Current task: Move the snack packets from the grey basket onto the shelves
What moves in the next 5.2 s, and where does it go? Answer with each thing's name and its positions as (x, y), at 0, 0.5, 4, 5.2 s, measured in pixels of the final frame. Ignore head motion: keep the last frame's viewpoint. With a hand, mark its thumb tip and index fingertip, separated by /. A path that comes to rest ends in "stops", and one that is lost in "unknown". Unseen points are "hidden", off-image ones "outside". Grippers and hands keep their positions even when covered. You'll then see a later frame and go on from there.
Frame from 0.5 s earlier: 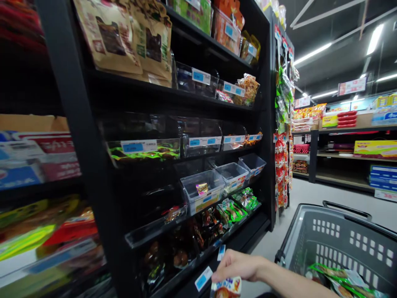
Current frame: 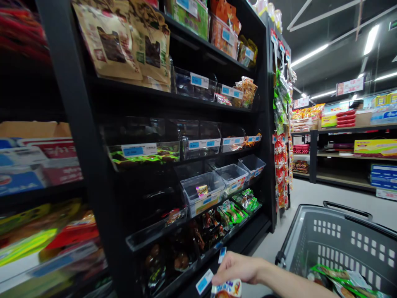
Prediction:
brown snack in clear, white-edged packet: (226, 294) outside outside outside
right hand: (214, 285)/(214, 288) (213, 276)/(223, 289) (210, 287)/(229, 289) (219, 291)/(225, 296)

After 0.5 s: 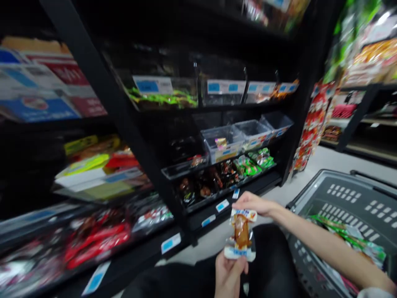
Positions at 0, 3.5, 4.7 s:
left hand: (239, 255)/(234, 251) (228, 245)/(228, 261) (228, 246)/(228, 261)
right hand: (231, 208)/(238, 217) (229, 214)/(243, 218) (235, 217)/(239, 221)

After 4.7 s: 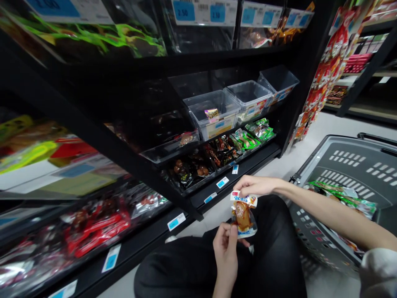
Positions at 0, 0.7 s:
left hand: (234, 225)/(235, 236) (231, 229)/(233, 228)
right hand: (239, 197)/(245, 200) (241, 195)/(234, 200)

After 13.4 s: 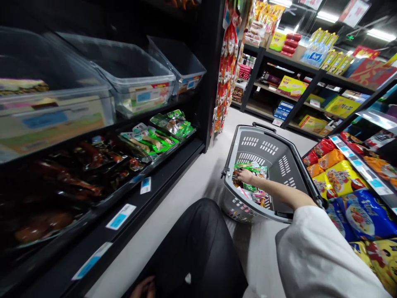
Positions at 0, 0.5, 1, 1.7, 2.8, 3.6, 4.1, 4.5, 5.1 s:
brown snack in clear, white-edged packet: (236, 178) (243, 155) (222, 197) (129, 269) (124, 270) (125, 271) (130, 269) (98, 291) (111, 288)
right hand: (241, 179)/(241, 181) (243, 148)/(247, 148) (220, 179)/(223, 177) (102, 270)/(114, 261) (115, 254)/(123, 233) (112, 259)/(118, 242) (108, 265)/(117, 252) (111, 266)/(100, 269) (98, 276)/(120, 268)

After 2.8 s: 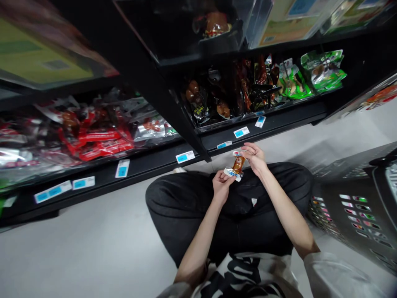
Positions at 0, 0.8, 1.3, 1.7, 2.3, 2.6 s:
brown snack in clear, white-edged packet: (238, 166) (238, 167) (240, 168) (228, 164) (232, 168) (234, 169)
left hand: (236, 176)/(228, 173) (239, 179)/(230, 174) (233, 175)/(230, 174) (225, 174)/(222, 168) (229, 171)/(236, 170) (231, 173)/(237, 171)
right hand: (240, 153)/(244, 145) (239, 155)/(241, 148) (236, 156)/(238, 153) (240, 158)/(236, 155) (233, 158)/(237, 162) (235, 156)/(236, 159)

